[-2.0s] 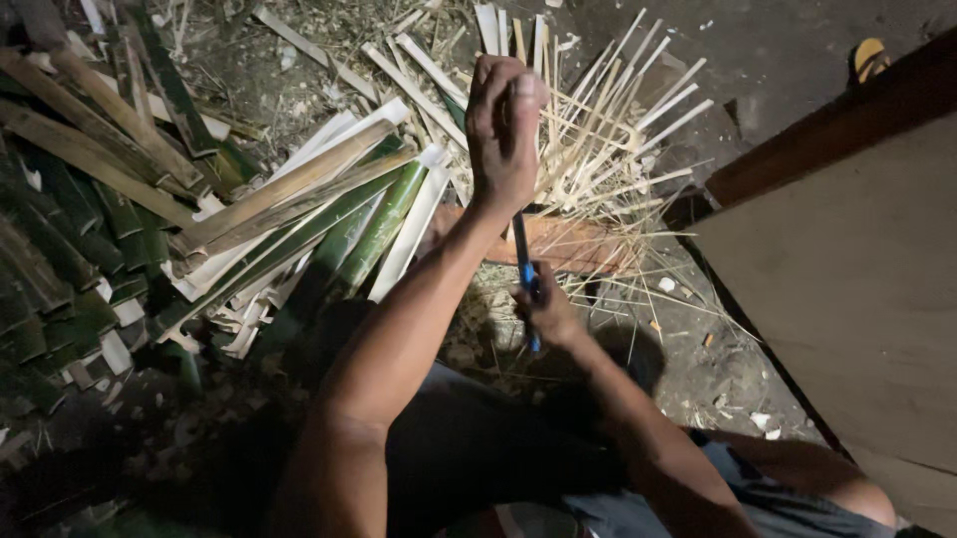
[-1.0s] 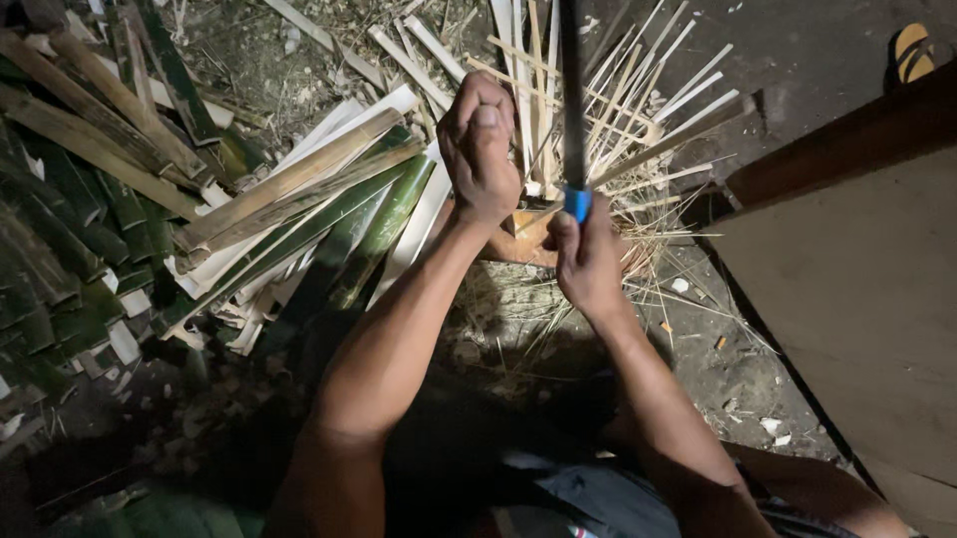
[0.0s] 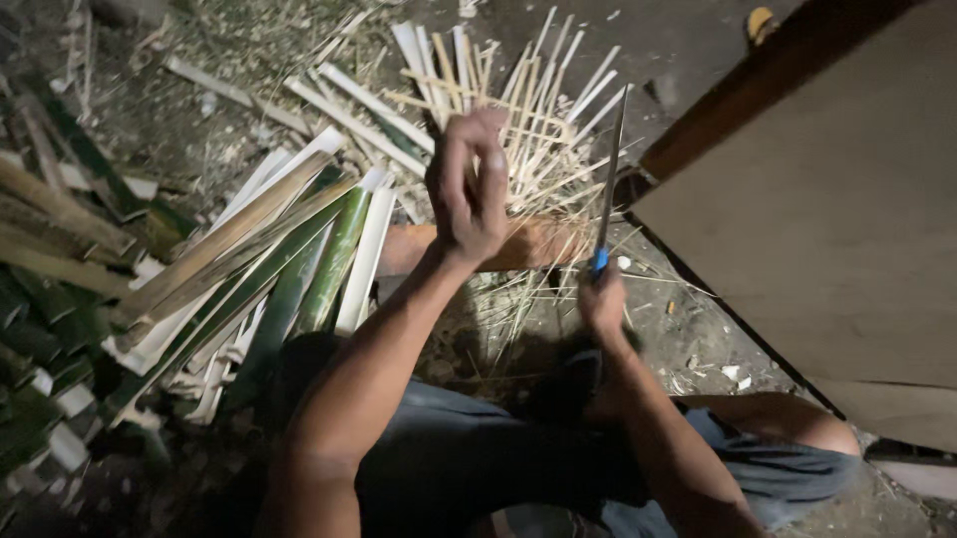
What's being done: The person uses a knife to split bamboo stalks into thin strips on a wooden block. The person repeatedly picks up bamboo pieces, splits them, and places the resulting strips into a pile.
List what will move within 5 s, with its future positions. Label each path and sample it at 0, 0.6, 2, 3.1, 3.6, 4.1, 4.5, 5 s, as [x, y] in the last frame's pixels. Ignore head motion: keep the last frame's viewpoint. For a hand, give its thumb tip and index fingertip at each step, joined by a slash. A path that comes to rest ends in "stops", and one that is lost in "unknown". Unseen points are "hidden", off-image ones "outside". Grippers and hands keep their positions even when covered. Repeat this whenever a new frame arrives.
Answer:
long knife with blue handle: [609, 202] [618, 185] [506, 249] [455, 187] [421, 189] [456, 219] [470, 242] [438, 177]
tan bamboo slat: [486, 179] [570, 164] [405, 184] [416, 183] [399, 185] [406, 191] [419, 192] [415, 179]
left hand: [495, 150]/[502, 132] [595, 139]/[610, 132] [433, 129]/[426, 122] [428, 145]/[415, 141] [364, 132]/[362, 130] [397, 129]/[395, 100] [426, 134]/[414, 134] [420, 118]/[403, 113]
right hand: [584, 272]/[597, 267] [586, 234]/[606, 229] [517, 334]/[515, 302] [504, 290]/[498, 302] [475, 289]/[472, 300] [497, 280]/[497, 297] [493, 292]/[499, 304] [478, 261]/[473, 285]

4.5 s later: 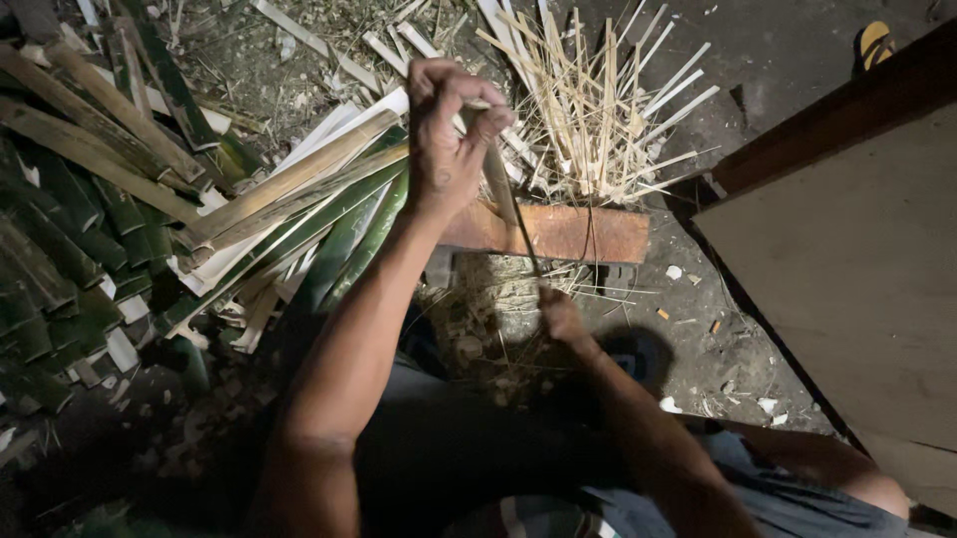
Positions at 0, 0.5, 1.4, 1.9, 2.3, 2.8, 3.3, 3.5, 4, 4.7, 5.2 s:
long knife with blue handle: [522, 227] [509, 155] [541, 239] [550, 241] [541, 210] [539, 221] [542, 233] [534, 225] [527, 167] [539, 239] [524, 234]
tan bamboo slat: [493, 167] [493, 154] [465, 120] [529, 119] [490, 135] [488, 156] [486, 163] [483, 160] [497, 142] [467, 145] [449, 98]
left hand: [511, 109]/[498, 107] [508, 91]/[493, 84] [488, 149]/[476, 128] [524, 158]/[513, 145] [487, 96]/[493, 87] [482, 106]/[497, 112] [475, 109]/[488, 110] [482, 97]/[495, 105] [513, 124]/[480, 77] [479, 124]/[439, 105] [488, 209]/[468, 183]
right hand: [538, 280]/[542, 293] [537, 247]/[527, 270] [559, 277]/[555, 293] [565, 279]/[556, 301] [559, 273]/[549, 285] [556, 275]/[559, 290] [560, 282]/[562, 298] [560, 286]/[560, 300] [551, 267]/[538, 276] [544, 272]/[540, 296] [529, 279]/[527, 290]

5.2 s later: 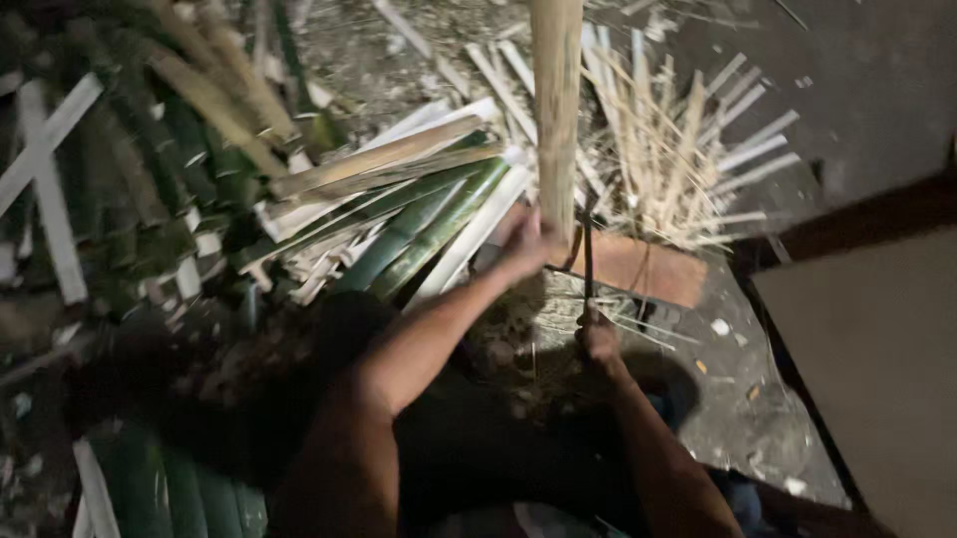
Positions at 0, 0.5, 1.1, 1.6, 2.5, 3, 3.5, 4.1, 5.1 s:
long knife with blue handle: [588, 257] [518, 213] [406, 206] [422, 203] [502, 165] [587, 200] [628, 225] [777, 183] [732, 163]
tan bamboo slat: [556, 112] [408, 143] [287, 111] hidden hidden hidden hidden hidden hidden
olive-brown bamboo slat: [401, 172] [401, 172] [401, 172] [401, 172] [402, 184] [491, 50] [604, 109] [684, 236] [686, 239]
left hand: [564, 224]/[552, 195] [467, 261]/[447, 230] [350, 198]/[323, 190] [401, 219]/[395, 211] [426, 181]/[420, 171] [480, 117]/[456, 96] [605, 183]/[588, 124] [681, 276]/[705, 214] [694, 264]/[702, 205]
right hand: [582, 302]/[576, 312] [519, 280]/[523, 268] [444, 250]/[450, 267] [458, 256]/[460, 270] [504, 244]/[509, 255] [576, 278]/[573, 289] [609, 305]/[625, 283] [747, 325]/[740, 291] [755, 342]/[792, 285]

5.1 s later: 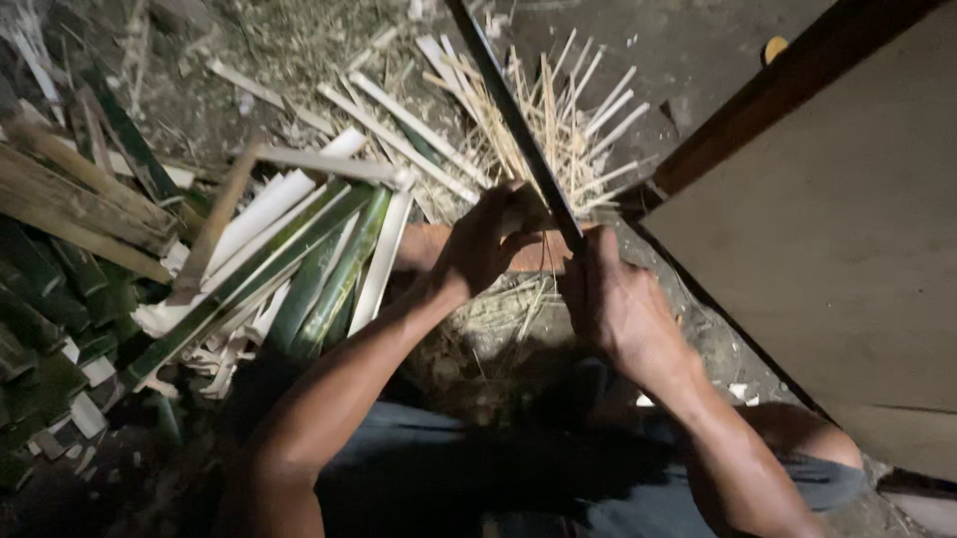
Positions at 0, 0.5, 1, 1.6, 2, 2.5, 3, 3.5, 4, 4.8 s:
long knife with blue handle: [523, 138] [524, 128] [514, 144] [493, 235] [459, 208] [472, 237] [476, 244] [489, 221] [481, 248] [497, 238]
olive-brown bamboo slat: [526, 212] [530, 201] [502, 195] [488, 189] [422, 153] [423, 145] [410, 170] [426, 154] [421, 157] [425, 183]
left hand: [537, 232]/[524, 180] [533, 233]/[539, 193] outside [456, 127]/[472, 149] [404, 106]/[418, 97] [423, 107]/[427, 81] [395, 127]/[414, 137] [417, 110]/[435, 118] [408, 110]/[421, 120] [396, 107]/[387, 86]
right hand: [598, 283]/[609, 225] [584, 269]/[602, 236] [568, 243]/[576, 205] [513, 270]/[525, 261] [464, 281]/[473, 268] [475, 261]/[486, 259] [484, 278]/[489, 270] [487, 249]/[495, 245] [486, 265]/[496, 263] [518, 291]/[523, 289]

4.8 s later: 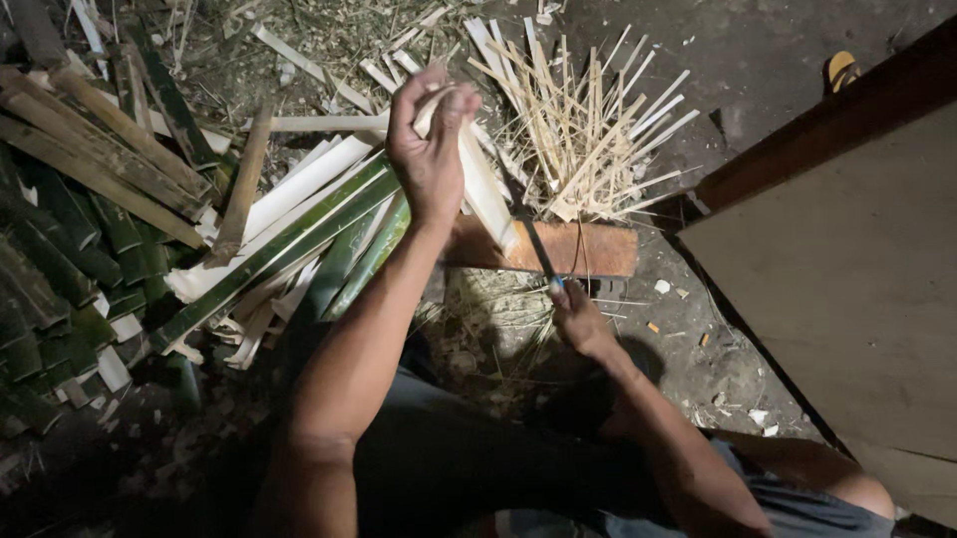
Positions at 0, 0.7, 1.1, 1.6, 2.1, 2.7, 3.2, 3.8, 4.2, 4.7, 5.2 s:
long knife with blue handle: [534, 235] [524, 230] [489, 180] [523, 229] [503, 179] [511, 180] [507, 200] [531, 248] [533, 254] [528, 253] [522, 240]
olive-brown bamboo slat: [476, 176] [480, 180] [473, 179] [476, 173] [483, 170] [486, 168] [475, 165] [444, 138] [508, 137] [468, 162] [458, 189]
left hand: [453, 93]/[444, 71] [478, 126]/[468, 118] [451, 112]/[446, 102] [454, 126]/[447, 93] [490, 109]/[470, 111] [497, 117]/[479, 108] [469, 114]/[410, 84] [469, 156]/[437, 135] [485, 140]/[486, 101] [475, 134]/[476, 134] [404, 107]/[435, 123]
right hand: [552, 291]/[556, 288] [546, 300]/[547, 312] [531, 289]/[522, 301] [543, 291]/[542, 304] [533, 282]/[521, 296] [545, 282]/[534, 300] [538, 279]/[535, 293] [546, 296]/[546, 315] [542, 299]/[543, 314] [540, 296]/[543, 309] [531, 277]/[535, 282]

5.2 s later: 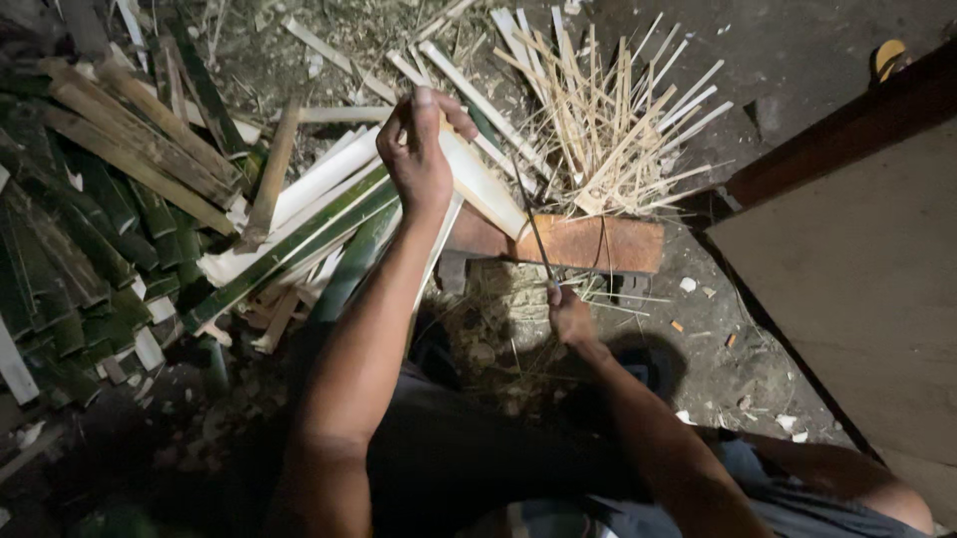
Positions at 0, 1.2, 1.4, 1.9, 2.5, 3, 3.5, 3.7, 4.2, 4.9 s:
long knife with blue handle: [535, 232] [526, 197] [524, 191] [518, 207] [534, 250] [452, 221] [344, 240] [329, 238] [299, 240] [331, 174]
olive-brown bamboo slat: [473, 176] [489, 151] [490, 151] [451, 132] [453, 133] [349, 149] [238, 205] [122, 173] [88, 155] [88, 155]
tan bamboo slat: [272, 172] [272, 172] [272, 172] [272, 172] [272, 172] [272, 172] [272, 172] [272, 172] [251, 178] [283, 107]
left hand: [420, 92]/[451, 109] [515, 124]/[471, 75] [505, 119]/[455, 71] [483, 116]/[431, 96] [493, 176]/[475, 163] [405, 237]/[379, 219] [326, 267]/[307, 249] [214, 223]/[217, 233] [259, 236]/[253, 229] [344, 221]/[332, 213]
right hand: [544, 269]/[547, 274] [553, 283]/[546, 297] [540, 274]/[533, 287] [532, 269]/[527, 283] [545, 292]/[545, 310] [485, 273]/[484, 296] [396, 282]/[408, 299] [387, 282]/[396, 300] [363, 284]/[372, 303] [387, 247]/[385, 264]

